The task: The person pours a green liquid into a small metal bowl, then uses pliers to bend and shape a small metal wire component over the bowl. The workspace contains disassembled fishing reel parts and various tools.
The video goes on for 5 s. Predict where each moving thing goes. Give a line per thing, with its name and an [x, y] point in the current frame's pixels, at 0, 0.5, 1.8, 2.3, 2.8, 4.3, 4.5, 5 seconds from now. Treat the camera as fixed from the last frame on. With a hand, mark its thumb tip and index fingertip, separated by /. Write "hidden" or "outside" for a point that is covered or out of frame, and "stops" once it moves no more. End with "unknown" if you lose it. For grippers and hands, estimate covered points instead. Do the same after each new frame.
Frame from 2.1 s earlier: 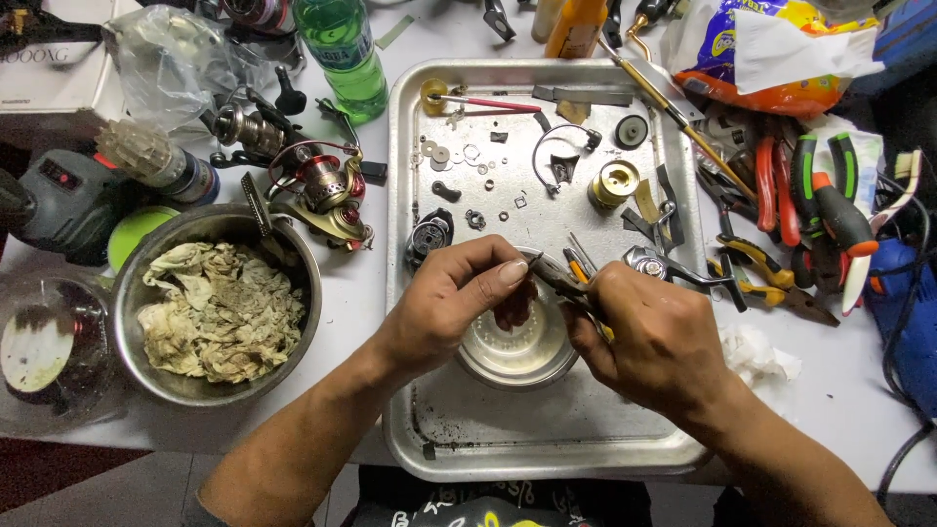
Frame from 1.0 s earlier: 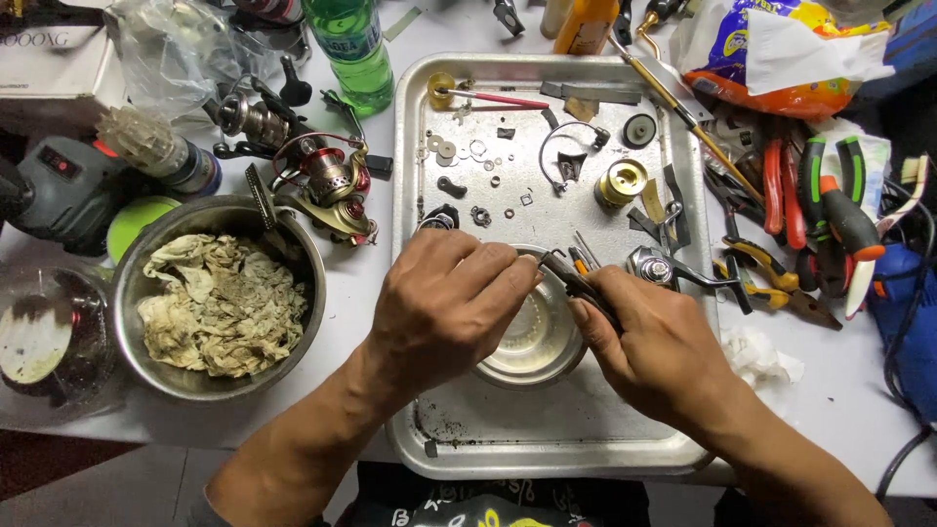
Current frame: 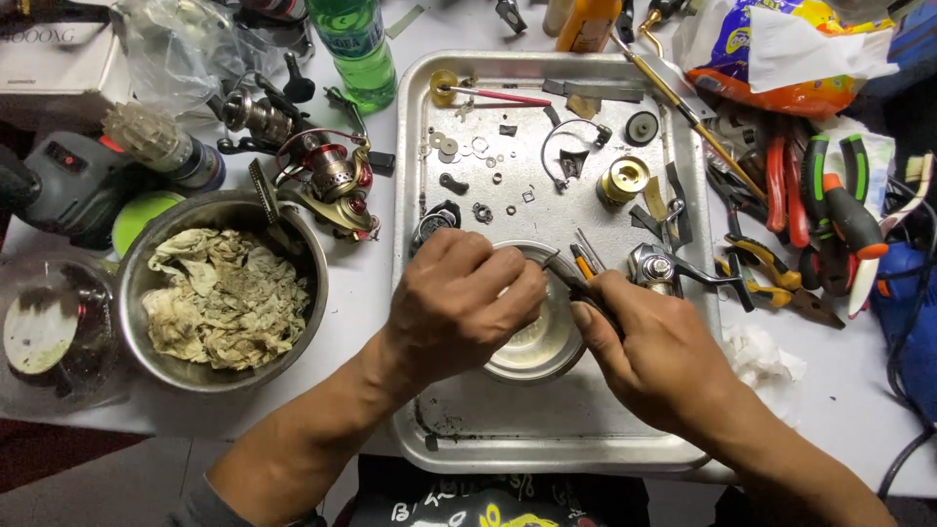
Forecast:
small thin metal wire: [549, 261] [556, 264] [557, 254] [565, 281] [555, 259] [556, 259] [565, 275] [568, 280]
left hand: [541, 268]/[524, 277] [536, 274]/[552, 303] [540, 273]/[540, 283] [543, 288]/[560, 315] [536, 275]/[534, 283] [545, 284]/[536, 290] [546, 283]/[560, 308] [549, 289]/[567, 319]
right hand: [583, 307]/[592, 306] [603, 300]/[576, 260] [593, 308]/[595, 286] [585, 295]/[584, 281] [596, 319]/[612, 306] [596, 319]/[605, 305] [600, 312]/[600, 295] [584, 303]/[580, 284]

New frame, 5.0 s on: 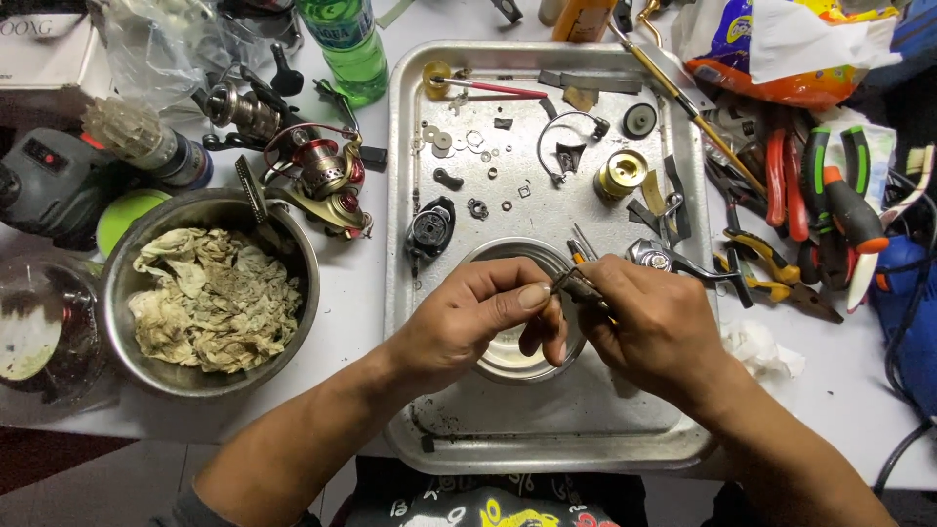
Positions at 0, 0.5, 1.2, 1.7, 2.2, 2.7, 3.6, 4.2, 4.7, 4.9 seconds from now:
small thin metal wire: [562, 278] [550, 262] [546, 259] [563, 281] [556, 272] [558, 290] [555, 273] [551, 274] [560, 295] [546, 270]
left hand: [543, 288]/[561, 318] [537, 284]/[528, 292] [538, 281]/[525, 290] [543, 293]/[557, 321] [545, 287]/[545, 301] [538, 298]/[551, 323] [547, 283]/[560, 309] [551, 288]/[540, 299] [548, 310]/[552, 332] [547, 291]/[531, 306]
right hand: [579, 300]/[575, 281] [589, 309]/[601, 300] [593, 312]/[606, 297] [586, 301]/[580, 281] [588, 299]/[600, 291] [581, 291]/[592, 294] [587, 290]/[587, 269] [596, 294]/[609, 291] [585, 292]/[590, 295] [600, 300]/[610, 290]

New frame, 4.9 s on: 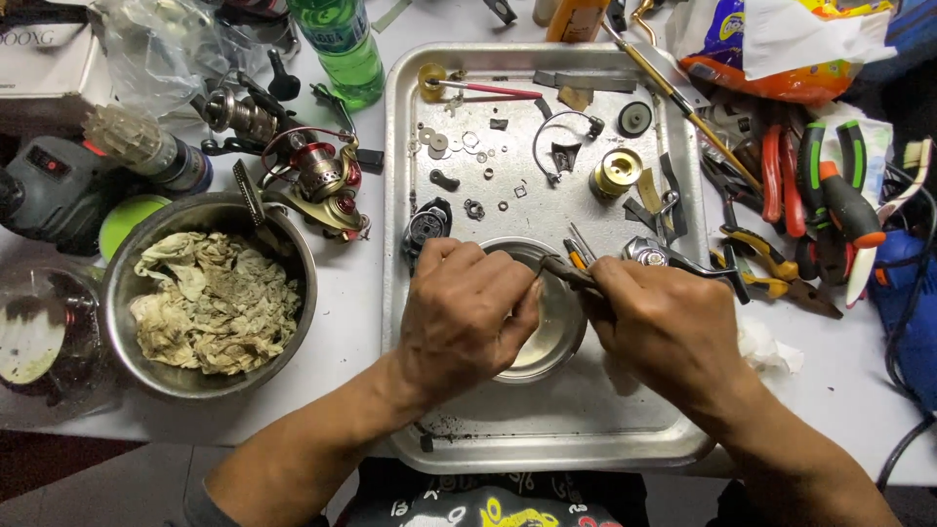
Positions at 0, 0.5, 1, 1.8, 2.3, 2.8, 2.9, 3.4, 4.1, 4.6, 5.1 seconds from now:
dark metal pliers: [578, 277] [585, 278] [581, 284] [578, 286] [579, 291] [581, 299] [583, 288] [592, 289] [581, 281] [592, 302] [583, 285]
small thin metal wire: [540, 269] [546, 273] [554, 270] [548, 266] [548, 273] [557, 284] [555, 283] [559, 293] [543, 277] [558, 305] [545, 278]
left hand: [541, 290]/[526, 305] [542, 292]/[539, 307] [545, 284]/[555, 313] [541, 284]/[536, 289] [538, 292]/[534, 301] [537, 296]/[552, 321] [537, 295]/[551, 320] [544, 300]/[560, 325] [538, 292]/[534, 297] [542, 313]/[555, 326] [541, 295]/[538, 303]
right hand: [596, 298]/[605, 289] [598, 286]/[603, 282] [584, 294]/[585, 278] [599, 301]/[608, 291] [593, 294]/[597, 294] [575, 286]/[583, 286] [572, 283]/[577, 277] [571, 284]/[577, 279] [595, 288]/[600, 288] [588, 292]/[588, 288] [597, 291]/[607, 291]

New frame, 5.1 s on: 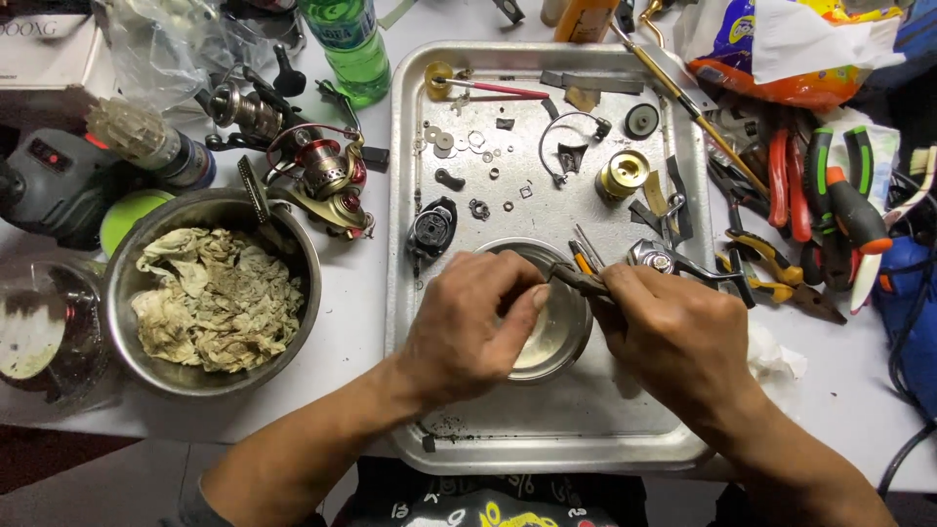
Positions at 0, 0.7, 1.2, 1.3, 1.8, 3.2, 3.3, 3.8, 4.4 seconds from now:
left hand: [547, 294]/[543, 302] [541, 296]/[537, 304] [545, 297]/[537, 310] [541, 296]/[536, 310] [545, 286]/[550, 300] [537, 284]/[539, 293] [541, 285]/[541, 294] [542, 289]/[545, 297] [536, 279]/[544, 278]
right hand: [601, 291]/[612, 290] [599, 259]/[603, 254] [609, 267]/[615, 267] [611, 271]/[616, 273] [617, 283]/[621, 284] [610, 295]/[597, 266] [607, 299]/[596, 269] [617, 278]/[620, 279] [598, 313]/[619, 334]

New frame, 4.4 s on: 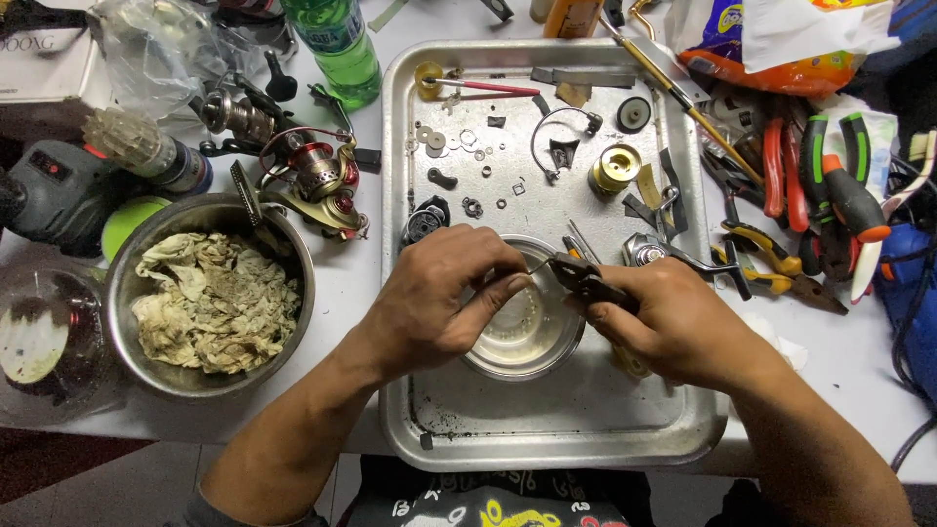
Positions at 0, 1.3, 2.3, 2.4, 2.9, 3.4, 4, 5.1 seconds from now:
dark metal pliers: [589, 284] [582, 266] [579, 271] [587, 282] [582, 271] [577, 281] [577, 289] [585, 285]
left hand: [522, 277]/[531, 276] [525, 277]/[525, 290] [525, 280]/[528, 294] [522, 272]/[528, 279] [524, 271]/[529, 287] [533, 279]/[539, 295] [534, 292]/[542, 302] [536, 294]/[543, 303]
right hand: [588, 311]/[609, 331] [606, 275]/[617, 278] [606, 284]/[611, 284] [594, 308]/[606, 314] [595, 287]/[588, 270] [587, 294]/[589, 283] [579, 284]/[587, 288] [590, 289]/[596, 293]

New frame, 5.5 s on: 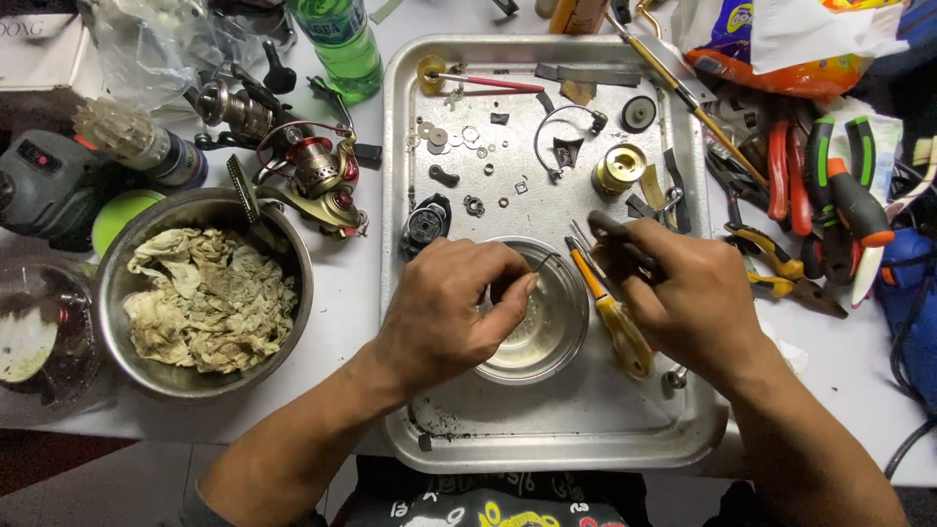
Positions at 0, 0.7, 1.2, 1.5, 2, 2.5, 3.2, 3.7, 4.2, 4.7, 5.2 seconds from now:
dark metal pliers: [627, 247] [632, 273] [626, 268] [643, 257] [633, 273] [590, 280] [584, 287] [582, 279] [579, 277] [582, 286] [584, 298]
small thin metal wire: [545, 262] [567, 303] [564, 296] [573, 280] [573, 304] [551, 282] [546, 286] [540, 274] [535, 275] [547, 285] [552, 305]
left hand: [535, 284]/[528, 288] [571, 312]/[571, 286] [557, 300]/[564, 289] [549, 293]/[556, 284] [569, 308]/[572, 303] [545, 293]/[556, 306] [540, 300]/[541, 310] [540, 288]/[535, 298] [534, 286]/[530, 294] [548, 293]/[556, 307] [550, 316]/[552, 333]
right hand: [616, 263]/[610, 254] [579, 306]/[578, 323] [573, 298]/[573, 310] [586, 288]/[582, 280] [586, 291]/[581, 297] [593, 285]/[581, 260] [599, 289]/[605, 291] [607, 295]/[616, 289] [612, 282]/[621, 286] [593, 286]/[597, 280] [588, 289]/[587, 285]

